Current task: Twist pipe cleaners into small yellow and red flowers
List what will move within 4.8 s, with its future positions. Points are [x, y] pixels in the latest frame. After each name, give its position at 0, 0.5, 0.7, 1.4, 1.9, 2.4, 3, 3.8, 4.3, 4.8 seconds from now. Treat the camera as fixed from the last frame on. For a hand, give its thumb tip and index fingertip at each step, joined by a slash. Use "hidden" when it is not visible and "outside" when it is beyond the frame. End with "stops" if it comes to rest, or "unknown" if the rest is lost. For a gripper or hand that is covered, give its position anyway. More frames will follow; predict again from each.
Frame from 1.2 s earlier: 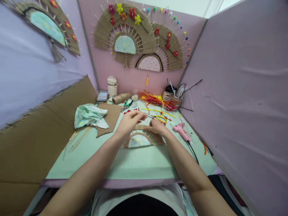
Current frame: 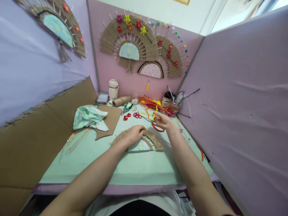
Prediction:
yellow pipe cleaner: [155, 114] [140, 131] [145, 123] [135, 112] [126, 118] [146, 121] [134, 155] [129, 152] [130, 151] [131, 151]
left hand: [145, 130]/[147, 130] [138, 117]/[139, 121] [134, 116]/[135, 118] [139, 119]/[140, 118] [141, 122]/[143, 122] [143, 122]/[144, 124] [145, 124]/[143, 125] [141, 126]/[142, 125] [143, 126]/[142, 128] [143, 124]/[142, 127]
right hand: [154, 112]/[155, 113] [139, 129]/[139, 130] [142, 125]/[141, 126] [145, 123]/[142, 125] [149, 130]/[143, 131] [150, 126]/[147, 125] [144, 124]/[142, 121] [146, 123]/[144, 125] [144, 124]/[142, 122] [145, 125]/[139, 124]

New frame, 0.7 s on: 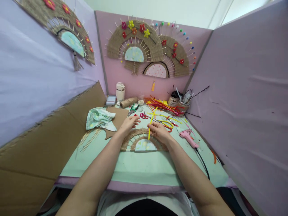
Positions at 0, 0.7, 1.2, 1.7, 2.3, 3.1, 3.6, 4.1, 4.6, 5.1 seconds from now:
yellow pipe cleaner: [151, 123] [141, 113] [132, 118] [151, 121] [141, 154] [136, 151] [137, 150] [138, 150] stops
left hand: [140, 116]/[141, 118] [145, 119]/[146, 118] [147, 122]/[149, 122] [148, 122]/[149, 124] [151, 124]/[149, 125] [147, 126]/[148, 125] [149, 126]/[148, 128] stops
right hand: [148, 125]/[147, 126] [151, 123]/[148, 125] [155, 129]/[149, 130] [156, 126]/[153, 125] [150, 124]/[148, 121] [152, 123]/[150, 125] [150, 124]/[148, 122] [151, 125]/[146, 124] [150, 126]/[145, 124] [149, 126]/[148, 122]

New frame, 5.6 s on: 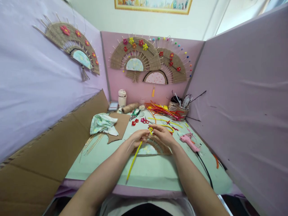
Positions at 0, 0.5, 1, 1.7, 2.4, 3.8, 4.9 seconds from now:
yellow pipe cleaner: [136, 153] [135, 154] [135, 152] [131, 164] [136, 154] [139, 151] [139, 157]
right hand: [152, 130]/[149, 126] [153, 134]/[150, 132] [152, 133]/[151, 134] [151, 130]/[151, 133] [151, 129]/[150, 129] [151, 130]/[151, 134] [151, 131]/[151, 132]

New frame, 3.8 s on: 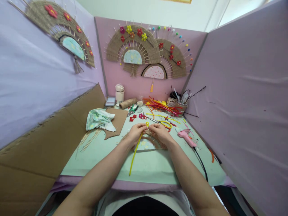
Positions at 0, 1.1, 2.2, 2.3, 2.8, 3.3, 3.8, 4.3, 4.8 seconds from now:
yellow pipe cleaner: [137, 147] [137, 153] [140, 152] [140, 152] [139, 153] [138, 153] [139, 148] [137, 146] [136, 144]
left hand: [149, 127]/[147, 126] [150, 128]/[149, 131] [153, 128]/[151, 132] [153, 128]/[151, 132] [152, 127]/[151, 132] [151, 127]/[150, 130] [146, 125]/[147, 125] [150, 127]/[148, 128] [148, 126]/[149, 127]

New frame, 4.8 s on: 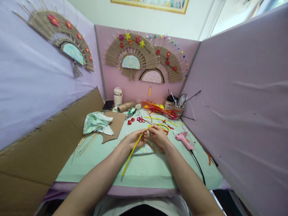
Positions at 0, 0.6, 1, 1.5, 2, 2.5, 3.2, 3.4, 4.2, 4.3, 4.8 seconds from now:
yellow pipe cleaner: [134, 148] [135, 147] [142, 146] [149, 140] [155, 141] stops
left hand: [146, 130]/[147, 131] [144, 126]/[146, 127] [144, 126]/[145, 126] [146, 127]/[145, 125] [146, 127]/[145, 123] [148, 130]/[148, 127] [147, 129]/[145, 127] [146, 129]/[146, 126] [144, 128]/[146, 129] stops

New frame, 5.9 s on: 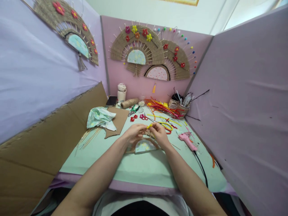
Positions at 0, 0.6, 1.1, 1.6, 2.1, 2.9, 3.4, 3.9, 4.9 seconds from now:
yellow pipe cleaner: [152, 130] [155, 139] [154, 138] [154, 138] [150, 143] [150, 140] [150, 141] [149, 143] [139, 138]
right hand: [150, 127]/[150, 128] [149, 127]/[149, 128] [148, 127]/[149, 128] [150, 126]/[150, 125] [148, 126]/[149, 127] [146, 128]/[146, 129] [145, 129]/[145, 132] [147, 129]/[145, 130] [152, 125]/[151, 126]

